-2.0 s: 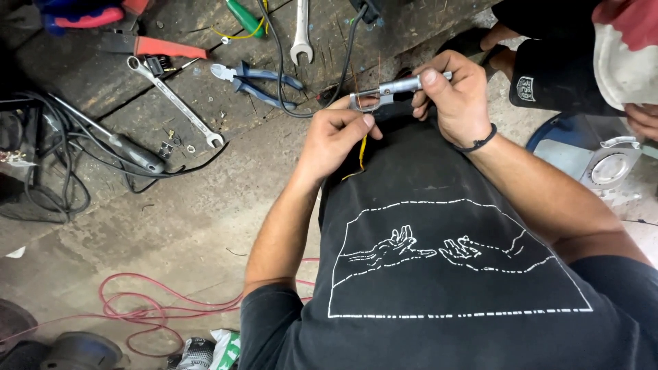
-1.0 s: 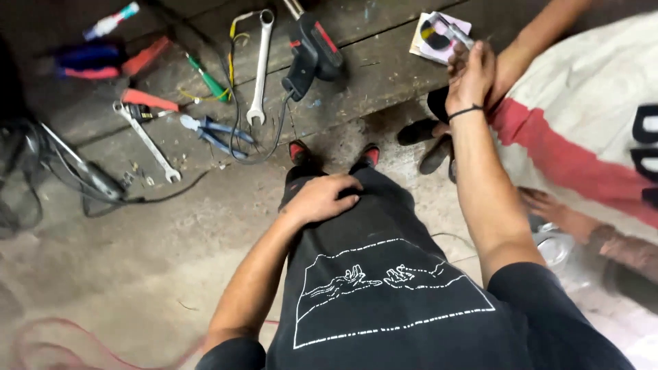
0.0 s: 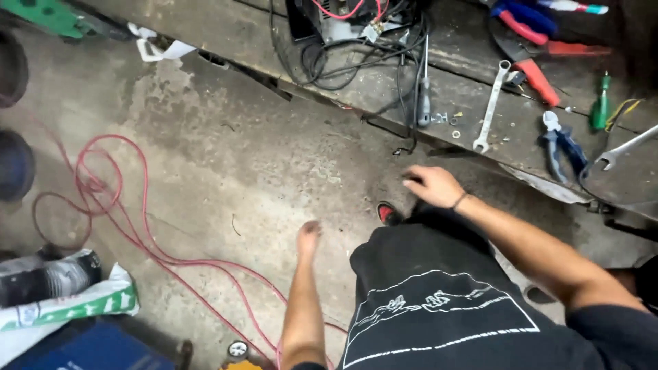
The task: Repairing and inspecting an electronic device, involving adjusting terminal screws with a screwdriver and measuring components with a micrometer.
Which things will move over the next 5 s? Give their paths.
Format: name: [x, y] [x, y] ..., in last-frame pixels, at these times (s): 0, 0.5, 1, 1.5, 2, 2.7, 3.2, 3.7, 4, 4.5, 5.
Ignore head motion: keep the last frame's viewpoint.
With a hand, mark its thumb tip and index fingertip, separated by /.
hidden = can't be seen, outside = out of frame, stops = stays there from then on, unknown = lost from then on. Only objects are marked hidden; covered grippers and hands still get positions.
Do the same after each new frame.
blue-handled cutting pliers: [560, 144] [560, 144] [560, 144] [560, 144] [560, 144] [547, 143] [428, 81] [396, 34] [395, 38] [394, 51] [396, 55]
black cable with stripped wire end: [401, 49] [401, 49] [384, 56] [373, 47] [377, 35] [388, 27] [391, 28] [384, 24] [384, 24] [380, 23] [386, 19]
left hand: [320, 223]/[319, 219] [287, 186]/[291, 187] [287, 73]/[297, 74] [286, 64]/[294, 73] [368, 24]/[381, 11] outside/[388, 1] outside outside outside outside outside
right hand: [406, 182]/[407, 173] [315, 108]/[315, 107] [366, 37]/[379, 33] [365, 15]/[371, 19] [379, 17]/[380, 18] [525, 136]/[565, 135] [415, 81]/[420, 70] [400, 48]/[412, 13] [398, 52]/[409, 18] [391, 67]/[404, 41] [390, 65]/[402, 44]

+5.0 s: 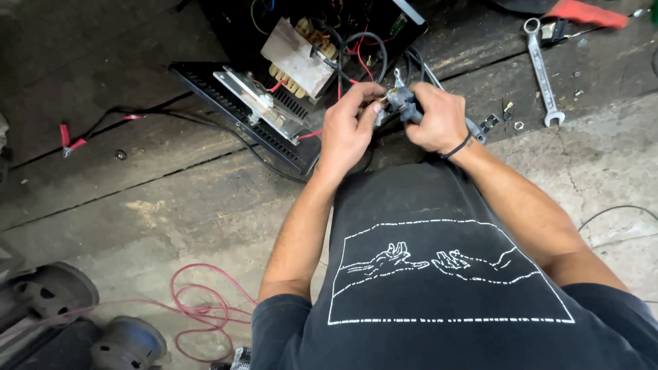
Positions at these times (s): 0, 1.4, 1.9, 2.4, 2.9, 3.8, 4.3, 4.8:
blue-handled cutting pliers: [406, 105] [513, 46] [401, 108] [405, 109] [401, 103] [395, 99] [395, 100] [398, 120]
black cable with stripped wire end: [386, 99] [395, 93] [377, 107] [379, 104] [374, 104] [372, 107] [372, 108] [367, 110]
left hand: [377, 104]/[383, 88] [372, 100]/[375, 91] [371, 108]/[364, 108] [375, 105]/[376, 101] [372, 107]/[373, 103] [367, 108]/[372, 104] stops
right hand: [412, 124]/[410, 97] [459, 78]/[481, 46] [417, 130]/[406, 96] [419, 129]/[411, 99] [418, 119]/[407, 86] [403, 96]/[394, 69] [403, 90]/[398, 76] [400, 144]/[393, 116]

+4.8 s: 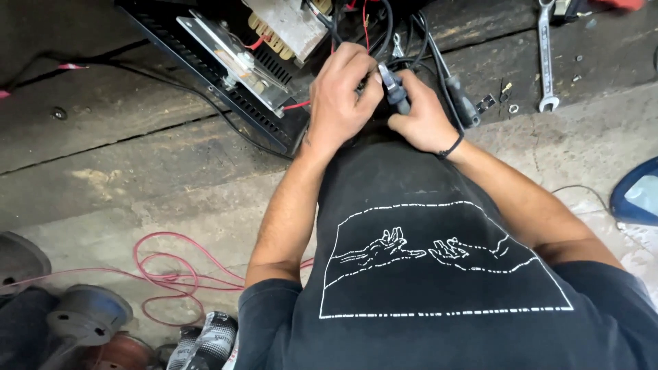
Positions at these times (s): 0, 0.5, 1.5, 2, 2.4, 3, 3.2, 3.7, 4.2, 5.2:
blue-handled cutting pliers: [397, 94] [473, 51] [492, 43] stops
black cable with stripped wire end: [368, 80] [389, 78] [384, 73] [390, 80] [384, 79] [386, 82] [383, 80] [389, 85] [386, 86] [387, 76]
left hand: [373, 75]/[371, 77] [355, 73]/[357, 86] [376, 80]/[371, 77] [371, 81]/[371, 79] [371, 80]/[370, 79] [373, 80]/[373, 78] [370, 81]/[369, 77] [371, 79]/[369, 79] [368, 86]/[368, 83] [378, 95]/[366, 70]
right hand: [396, 120]/[390, 88] [434, 85]/[448, 49] [389, 83]/[391, 73] [393, 88]/[397, 66] [387, 82]/[392, 84] [384, 89]/[391, 76] [384, 79]/[388, 83] [384, 87]/[389, 74] [388, 86]/[390, 91] [378, 78]/[386, 79]

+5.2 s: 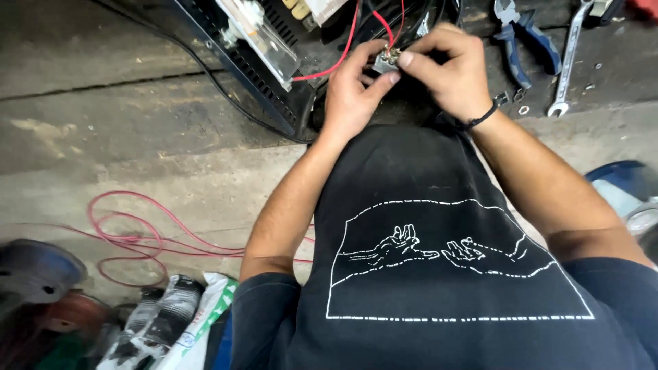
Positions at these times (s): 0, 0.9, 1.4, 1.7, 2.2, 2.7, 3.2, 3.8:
long screwdriver with gray handle: [475, 66] [475, 66] [475, 66] [475, 66] [475, 66] [475, 66] [475, 66] [507, 66]
small gray switch with screw terminals and red wires: [387, 61] [380, 55] [381, 54] [393, 50] [393, 50] [393, 50] [393, 50] [384, 46]
black cable with stripped wire end: [408, 52] [435, 40] stops
left hand: [395, 74]/[386, 42] [378, 61]/[368, 42] [380, 66]/[372, 37] [377, 108]/[369, 64] [230, 108]/[229, 91] [195, 32]/[199, 31] [233, 68]/[223, 56] [392, 74]/[373, 28]
right hand: [400, 54]/[409, 56] [619, 64]/[627, 53] outside unknown

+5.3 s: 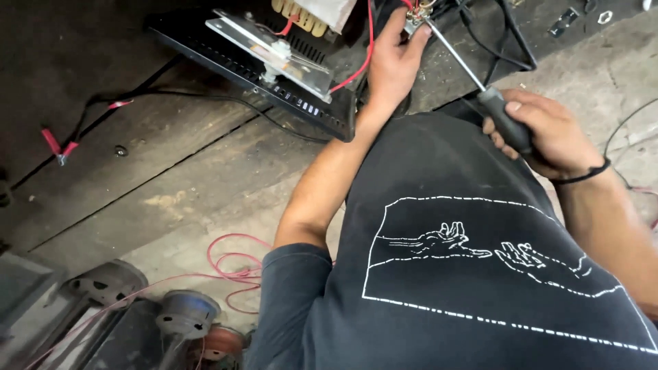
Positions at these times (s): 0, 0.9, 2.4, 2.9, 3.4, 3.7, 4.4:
long screwdriver with gray handle: [485, 92] [483, 99] [543, 12] outside outside stops
small gray switch with screw terminals and red wires: [414, 24] [415, 23] [420, 28] [415, 48] [400, 46] [400, 42] [397, 48]
black cable with stripped wire end: [448, 5] [448, 5] [448, 5] [448, 5] [427, 33] [425, 27] [424, 39]
left hand: [425, 27]/[420, 19] [424, 31]/[422, 27] [434, 34]/[434, 21] [421, 41]/[430, 30] [410, 43]/[406, 30] [409, 38]/[407, 27] [405, 47]/[406, 35]
right hand: [508, 108]/[492, 117] [471, 112]/[495, 81] [513, 29]/[525, 27] unknown

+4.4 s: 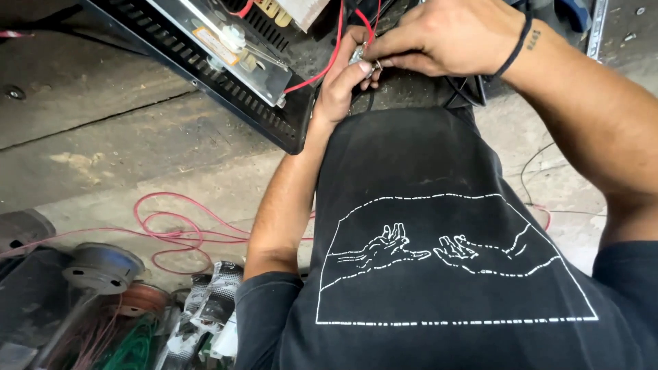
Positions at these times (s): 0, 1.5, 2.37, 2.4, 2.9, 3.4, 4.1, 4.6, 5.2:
long screwdriver with gray handle: [546, 14] [546, 14] [546, 14] [546, 14] [546, 14] [526, 49] [498, 98] [455, 119] [453, 117]
small gray switch with screw terminals and red wires: [362, 58] [361, 54] [374, 63] [376, 62] [390, 62] [391, 63] [405, 33] [404, 26] [402, 26]
black cable with stripped wire end: [388, 62] [379, 55] [386, 51] [390, 51] [405, 47] [440, 30] stops
left hand: [368, 64]/[372, 48] [369, 59]/[372, 46] [369, 55]/[382, 38] [371, 55]/[384, 37] [386, 40]/[400, 44] [393, 40]/[407, 45] [401, 11]/[419, 10] [400, 3]/[411, 0] [398, 5]/outside
right hand: [388, 60]/[368, 53] [405, 44]/[401, 49] [386, 41]/[395, 39] [389, 41]/[394, 37] [409, 49]/[400, 36] unknown

